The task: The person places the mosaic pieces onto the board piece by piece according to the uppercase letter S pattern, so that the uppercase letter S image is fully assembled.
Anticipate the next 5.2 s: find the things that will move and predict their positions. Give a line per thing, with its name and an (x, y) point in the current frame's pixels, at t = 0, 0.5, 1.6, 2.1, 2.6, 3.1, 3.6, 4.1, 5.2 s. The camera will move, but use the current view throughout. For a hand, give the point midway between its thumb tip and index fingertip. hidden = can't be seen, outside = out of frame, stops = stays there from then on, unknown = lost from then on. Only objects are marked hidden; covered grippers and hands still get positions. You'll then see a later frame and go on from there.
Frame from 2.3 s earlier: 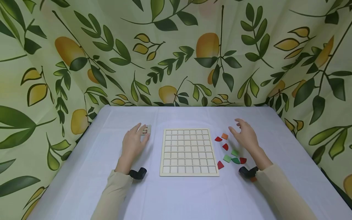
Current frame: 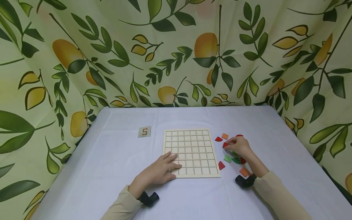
red quarter-circle mosaic piece: (225, 145) (221, 144) (204, 141) (200, 140) (197, 139) stops
right hand: (228, 148) (223, 146) (206, 143) (202, 141) (199, 141) (197, 141) (198, 141) (205, 138) (228, 135)

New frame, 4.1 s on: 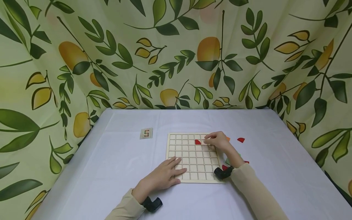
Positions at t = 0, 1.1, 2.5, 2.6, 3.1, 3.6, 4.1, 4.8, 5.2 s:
orange square mosaic piece: (228, 139) (228, 139) (227, 139) (227, 139) (223, 139) (218, 140) (213, 141) (205, 142) (199, 143)
right hand: (207, 141) (229, 138) (232, 141) (231, 141) (228, 141) (222, 142) (216, 143) (208, 143) (202, 143)

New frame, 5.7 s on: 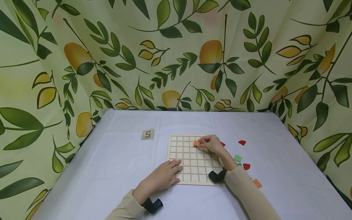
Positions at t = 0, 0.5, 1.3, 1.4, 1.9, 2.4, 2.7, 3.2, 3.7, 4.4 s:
right hand: (200, 145) (197, 145) (196, 145) (196, 145) (197, 144) (202, 143) (208, 142) (218, 139) (229, 139) (244, 140)

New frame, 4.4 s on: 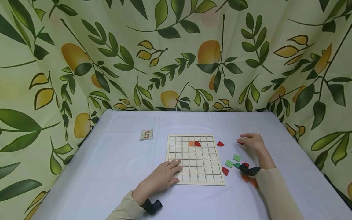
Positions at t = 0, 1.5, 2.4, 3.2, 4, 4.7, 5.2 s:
red quarter-circle mosaic piece: hidden (240, 141) (228, 140) (216, 139) (205, 139) (196, 140) (191, 141)
right hand: (243, 140) (246, 144) (233, 142) (220, 141) (209, 140) (199, 142) (194, 142)

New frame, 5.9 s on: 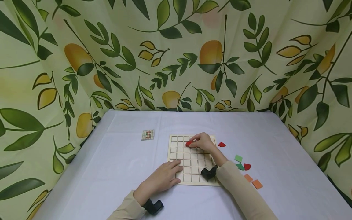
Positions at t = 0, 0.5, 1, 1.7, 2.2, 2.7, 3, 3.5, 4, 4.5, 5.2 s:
right hand: (191, 144) (189, 144) (190, 145) (190, 144) (192, 147) (196, 148) (201, 149) (210, 155) (225, 159) (236, 159) (243, 160)

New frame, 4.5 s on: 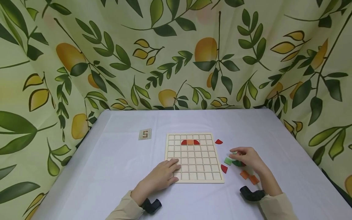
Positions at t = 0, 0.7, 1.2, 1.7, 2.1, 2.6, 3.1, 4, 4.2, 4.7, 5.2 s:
light green square mosaic piece: (235, 155) (235, 155) (235, 155) (235, 154) (236, 154) (233, 152) (223, 149) (208, 150) (205, 149) (200, 149) (195, 148)
right hand: (232, 156) (240, 157) (241, 158) (241, 157) (242, 157) (240, 156) (228, 152) (212, 152) (209, 152) (204, 151) (199, 151)

